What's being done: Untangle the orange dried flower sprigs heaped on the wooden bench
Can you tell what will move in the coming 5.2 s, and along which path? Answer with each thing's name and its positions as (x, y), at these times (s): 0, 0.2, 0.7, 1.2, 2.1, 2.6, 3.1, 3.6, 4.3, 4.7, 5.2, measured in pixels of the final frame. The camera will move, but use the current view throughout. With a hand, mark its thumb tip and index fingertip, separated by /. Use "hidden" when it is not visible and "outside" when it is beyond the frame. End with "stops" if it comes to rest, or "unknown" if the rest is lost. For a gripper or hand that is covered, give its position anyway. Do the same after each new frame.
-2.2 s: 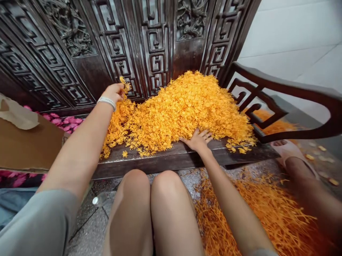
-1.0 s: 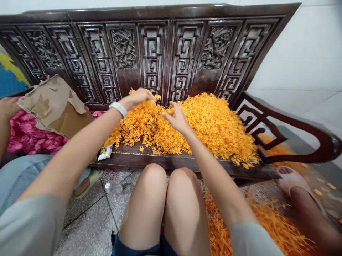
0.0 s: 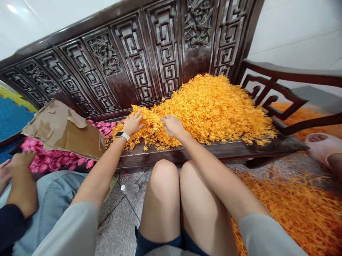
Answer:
tangled orange flower sprigs: (151, 119) (152, 119) (145, 119) (169, 108) (162, 116) (162, 112) (164, 117) (149, 114) (164, 117) (150, 112) (148, 115)
left hand: (144, 124)/(144, 116) (144, 125)/(144, 118) (142, 129)/(140, 121) (162, 113)/(163, 98) (152, 105)/(158, 108) (159, 105)/(161, 111) (165, 113)/(162, 114) (150, 116)/(150, 117) (163, 115)/(163, 116) (153, 115)/(151, 116) (148, 114)/(146, 116)
right hand: (167, 124)/(162, 123) (167, 122)/(161, 122) (193, 98)/(195, 104) (199, 95)/(191, 101) (174, 102)/(172, 108) (165, 110)/(169, 116) (172, 108)/(174, 115) (181, 97)/(179, 101) (165, 117)/(164, 114) (162, 116)/(162, 118) (170, 112)/(174, 99)

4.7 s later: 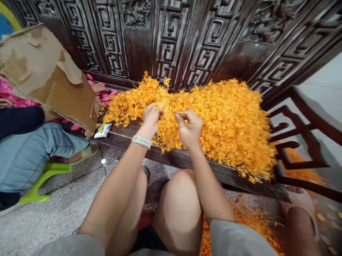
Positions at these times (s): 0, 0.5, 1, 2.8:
tangled orange flower sprigs: (163, 102) (159, 103) (171, 94) (128, 90)
left hand: (165, 105)/(162, 106) (160, 102)/(155, 103) (172, 98)/(171, 99) (132, 88)/(129, 88)
right hand: (175, 114)/(174, 116) (187, 113)/(198, 98) (174, 119)/(174, 112) (229, 117)/(245, 108)

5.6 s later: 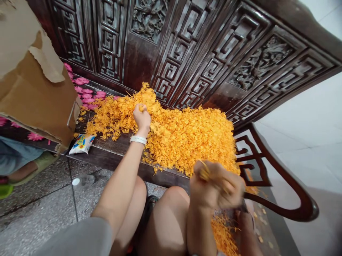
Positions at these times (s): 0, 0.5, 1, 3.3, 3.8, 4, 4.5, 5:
tangled orange flower sprigs: (146, 105) (144, 102) (164, 123) (180, 103) (130, 106) (144, 114) (160, 121) (167, 123)
left hand: (147, 106)/(146, 106) (148, 106)/(144, 107) (168, 111)/(162, 114) (173, 115)/(172, 115) (133, 103)/(135, 108) (133, 106)/(136, 110) (145, 109)/(147, 112) unknown
right hand: (218, 177)/(199, 173) (181, 139)/(193, 127) (167, 141)/(171, 126) (216, 121)/(212, 125) (205, 102)/(201, 112) (193, 108)/(190, 115) (182, 117)/(178, 124) (173, 126)/(171, 129)

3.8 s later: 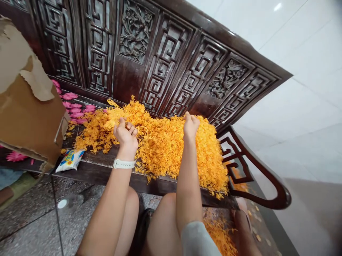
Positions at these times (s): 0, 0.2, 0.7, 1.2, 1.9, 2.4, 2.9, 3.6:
tangled orange flower sprigs: (120, 118) (134, 125) (149, 130) (156, 132) (165, 134) (166, 126) (163, 130) (162, 130)
left hand: (123, 116)/(125, 120) (123, 118)/(126, 122) (135, 120)/(137, 122) unknown
right hand: (187, 111)/(184, 119) (177, 116)/(176, 123) (169, 125)/(166, 131) (161, 134)/(161, 137) (180, 121)/(179, 125) (183, 121)/(182, 121) (176, 123)/(176, 124) (175, 118)/(173, 121)

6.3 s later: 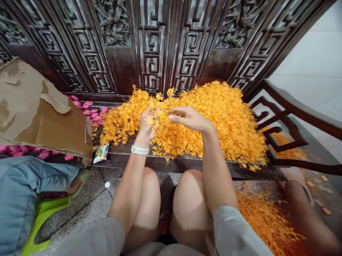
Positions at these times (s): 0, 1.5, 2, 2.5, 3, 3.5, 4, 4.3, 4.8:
tangled orange flower sprigs: (160, 111) (169, 121) (164, 110) (175, 113) (166, 110) (166, 103) (164, 101) (163, 102) (168, 103)

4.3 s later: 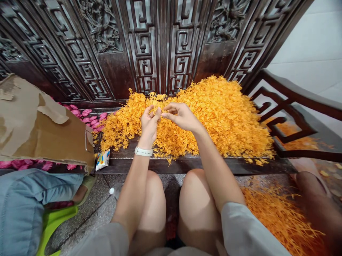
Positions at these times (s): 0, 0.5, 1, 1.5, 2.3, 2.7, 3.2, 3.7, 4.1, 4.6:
tangled orange flower sprigs: (159, 103) (164, 104) (152, 109) (163, 110) (142, 114) (150, 106) (173, 115) (178, 115) (139, 111) (162, 113)
left hand: (161, 106)/(154, 104) (168, 110)/(165, 111) (158, 113)/(154, 108) (169, 120)/(165, 108) (141, 110)/(140, 114) (151, 108)/(148, 111) (172, 119)/(169, 125) (177, 121)/(170, 126) (144, 114)/(140, 120) (161, 112)/(160, 113)
right hand: (161, 116)/(162, 113) (168, 105)/(167, 108) (186, 100)/(189, 95) (166, 116)/(160, 111) (158, 119)/(142, 116) (175, 102)/(173, 99) (184, 93)/(178, 104) (192, 92)/(188, 108) (211, 86)/(206, 104) (186, 99)/(187, 97)

